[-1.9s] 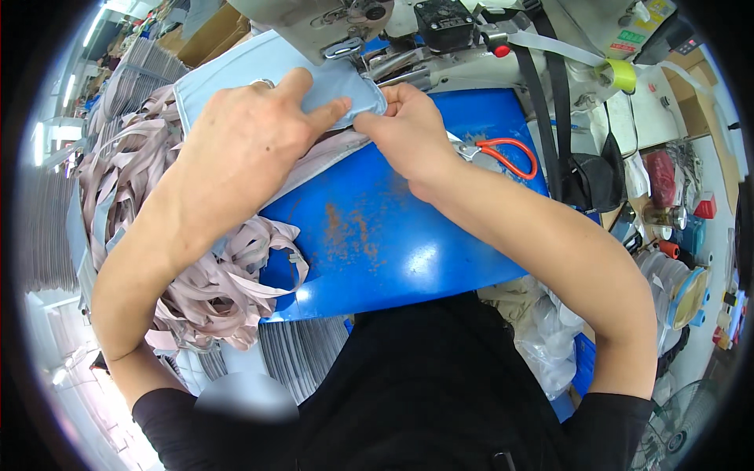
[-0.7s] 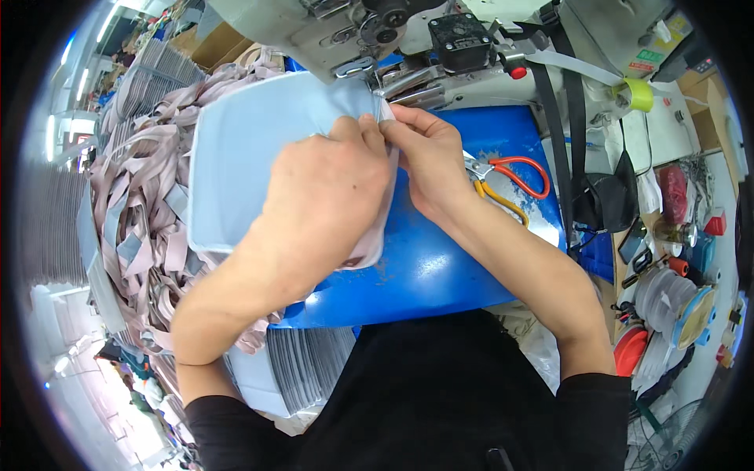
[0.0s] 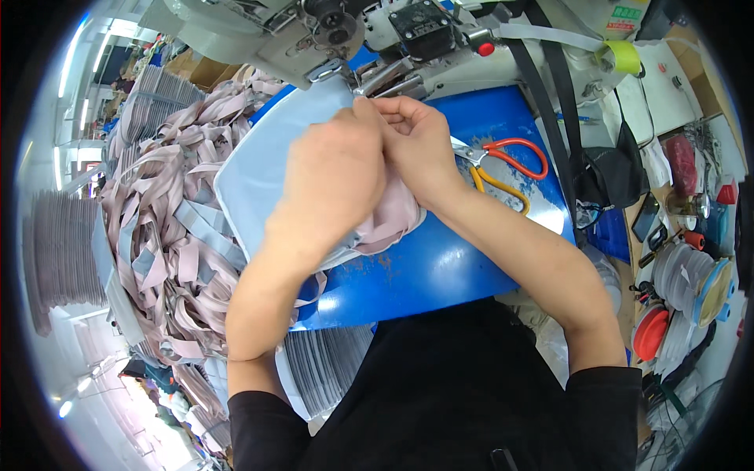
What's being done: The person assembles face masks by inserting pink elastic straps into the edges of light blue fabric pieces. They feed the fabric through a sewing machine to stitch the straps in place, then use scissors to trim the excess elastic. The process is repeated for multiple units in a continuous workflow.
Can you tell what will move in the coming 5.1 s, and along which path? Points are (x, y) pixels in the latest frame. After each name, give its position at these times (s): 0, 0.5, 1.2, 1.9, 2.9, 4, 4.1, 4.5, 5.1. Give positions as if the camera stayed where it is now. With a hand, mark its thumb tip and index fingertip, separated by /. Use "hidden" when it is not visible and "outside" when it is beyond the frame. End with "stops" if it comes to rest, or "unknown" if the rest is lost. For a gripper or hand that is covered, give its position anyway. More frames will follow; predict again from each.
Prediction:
light blue fabric pouch with pink lining: (295, 171) (319, 191) (328, 189) (309, 175) (301, 189) (334, 172) (334, 167) (316, 181) (304, 173)
left hand: (364, 145)/(359, 122) (333, 131)/(349, 101) (338, 133)/(356, 96) (350, 154)/(354, 107) (405, 192)/(409, 175) (356, 185)/(345, 177) (339, 175)/(329, 171) (323, 162)/(314, 161) (376, 200)/(390, 186)
right hand: (364, 118)/(362, 113) (376, 129)/(379, 114) (403, 134)/(369, 100) (392, 157)/(383, 123) (401, 186)/(393, 160) (403, 184)/(400, 146) (386, 158)/(383, 126) (372, 151)/(350, 136) (401, 184)/(390, 166)

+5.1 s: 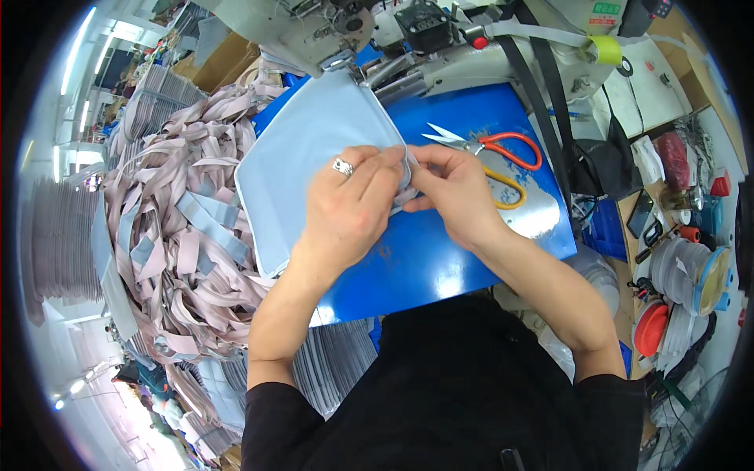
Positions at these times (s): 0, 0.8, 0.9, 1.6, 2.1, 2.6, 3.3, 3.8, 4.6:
light blue fabric pouch with pink lining: (312, 159) (322, 112) (310, 110) (263, 140) (261, 183) (348, 192) (348, 192) (334, 178) (331, 176)
left hand: (380, 186)/(395, 169) (318, 139)/(324, 96) (319, 142)/(336, 95) (325, 126)/(349, 104) (350, 122)/(343, 114) (383, 123)/(374, 104) (277, 217)/(273, 198) (261, 182)/(262, 164) (273, 221)/(265, 195)
right hand: (404, 172)/(393, 156) (365, 107)/(365, 104) (362, 110)/(364, 105) (370, 114)/(370, 104) (368, 103)/(367, 104) (389, 110)/(380, 117) (397, 138)/(380, 134) (428, 82)/(411, 94) (392, 146)/(383, 137)

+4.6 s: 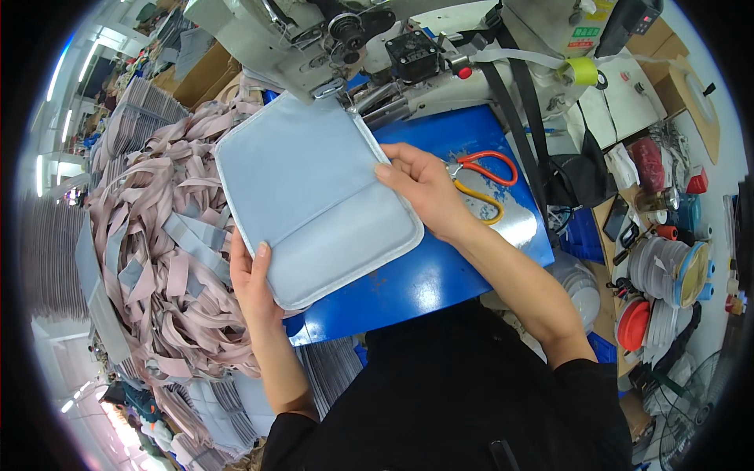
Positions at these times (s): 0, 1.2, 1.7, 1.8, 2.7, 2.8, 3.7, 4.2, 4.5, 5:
light blue fabric pouch with pink lining: (318, 198) (300, 133) (287, 180) (299, 177) (304, 140) (303, 87) hidden hidden hidden hidden
scissors with red and yellow handles: (469, 177) (469, 177) (469, 177) (461, 174) (419, 181) (425, 187) (440, 189) stops
pink strap loop: hidden hidden hidden hidden hidden hidden (292, 285) (337, 288) (354, 253) (341, 269)
left hand: (262, 243)/(252, 217) (267, 180)/(247, 156) (270, 235)/(248, 214) (274, 229)/(254, 209) (274, 172)/(263, 159) (257, 106)/(258, 106) (326, 304)/(322, 292) (345, 307)/(336, 288) (301, 301)/(298, 277) (327, 267)/(348, 259)

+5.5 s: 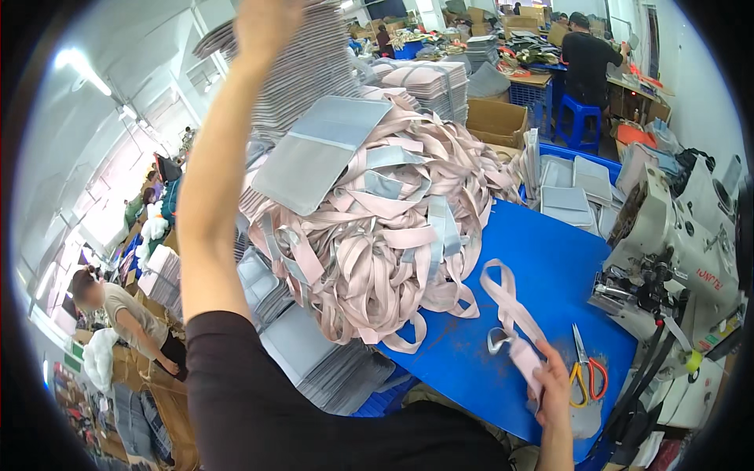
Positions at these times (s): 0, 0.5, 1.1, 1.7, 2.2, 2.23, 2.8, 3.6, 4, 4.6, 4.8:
pink strap loop: (515, 330) (554, 334) (548, 287) (548, 332) (543, 322) (543, 321) (543, 325) hidden hidden hidden hidden
light blue fabric panel with grey mesh pocket: (320, 153) (320, 153) (473, 311) (517, 386) (517, 378) (517, 377) (517, 378) (541, 328) (544, 319) (537, 315) (544, 307)
left hand: (298, 3)/outside (337, 203)/(343, 145) (493, 419)/(502, 397) (517, 352)/(521, 338) (518, 328)/(520, 322) (518, 327)/(519, 321) (525, 330)/(532, 323) (574, 270)/(572, 264) (578, 255)/(593, 243) (572, 239)/(588, 234) (583, 239)/(599, 233)
right hand: (535, 374)/(540, 344) (550, 375)/(574, 348) (512, 320)/(501, 312) (534, 382)/(542, 384) (540, 378)/(540, 375) (540, 378)/(541, 375) (540, 380)/(540, 370) (568, 325)/(563, 327) (580, 312)/(574, 307) (586, 304)/(579, 300) (596, 299)/(586, 297)

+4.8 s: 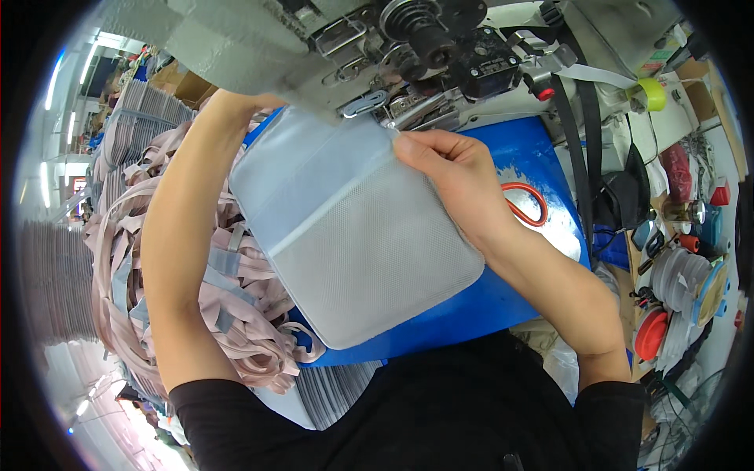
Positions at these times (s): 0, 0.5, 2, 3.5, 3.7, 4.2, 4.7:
pink strap loop: hidden hidden (402, 213) (449, 275) (451, 273) (435, 285) (412, 246)
light blue fabric panel with grey mesh pocket: (351, 218) (345, 210) (265, 135) (367, 223) (368, 223) (337, 222) (294, 196)
left hand: (323, 86)/(337, 56) (336, 62)/(337, 30) (284, 194)/(345, 147) (464, 312)/(473, 299) (454, 323)/(463, 309) (333, 295)/(385, 246) (302, 254)/(367, 199)
right hand: (398, 144)/(390, 148) (395, 146)/(384, 155) (386, 161)/(377, 158) (427, 216)/(419, 192) (414, 187)/(405, 170) (415, 219)/(396, 183) (395, 192)/(374, 159)

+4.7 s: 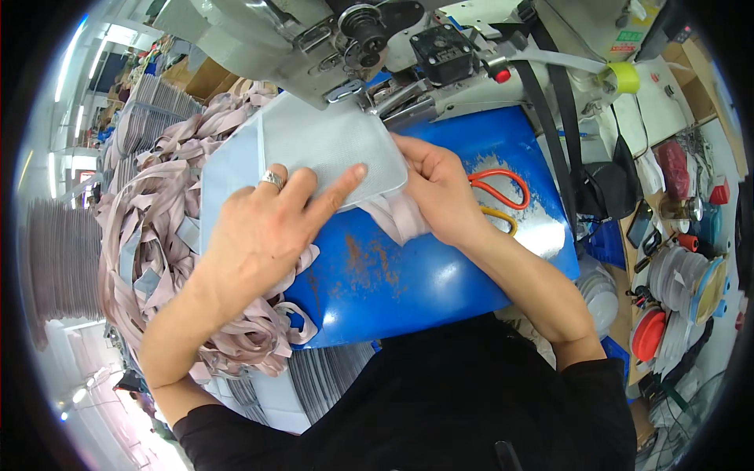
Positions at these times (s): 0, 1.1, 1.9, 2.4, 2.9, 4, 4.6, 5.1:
pink strap loop: (398, 218) (394, 196) (411, 175) (400, 239) (362, 195) (413, 190) (390, 223) (377, 213)
light blue fabric panel with grey mesh pocket: (297, 165) (287, 190) (377, 211) (330, 169) (330, 125) (347, 186) (342, 174) (345, 181)
left hand: (299, 215)/(357, 169) (324, 193)/(352, 140) (399, 291)/(421, 247) (325, 245)/(383, 201) (294, 159)/(347, 128) (394, 236)/(395, 183) (340, 212)/(341, 178) (342, 207)/(333, 173)
right hand: (384, 168)/(369, 141) (378, 146)/(369, 139) (401, 174)/(388, 167) (406, 184)/(389, 169) (382, 139)/(372, 132) (420, 215)/(407, 185) (396, 170)/(399, 153) (393, 224)/(395, 215)

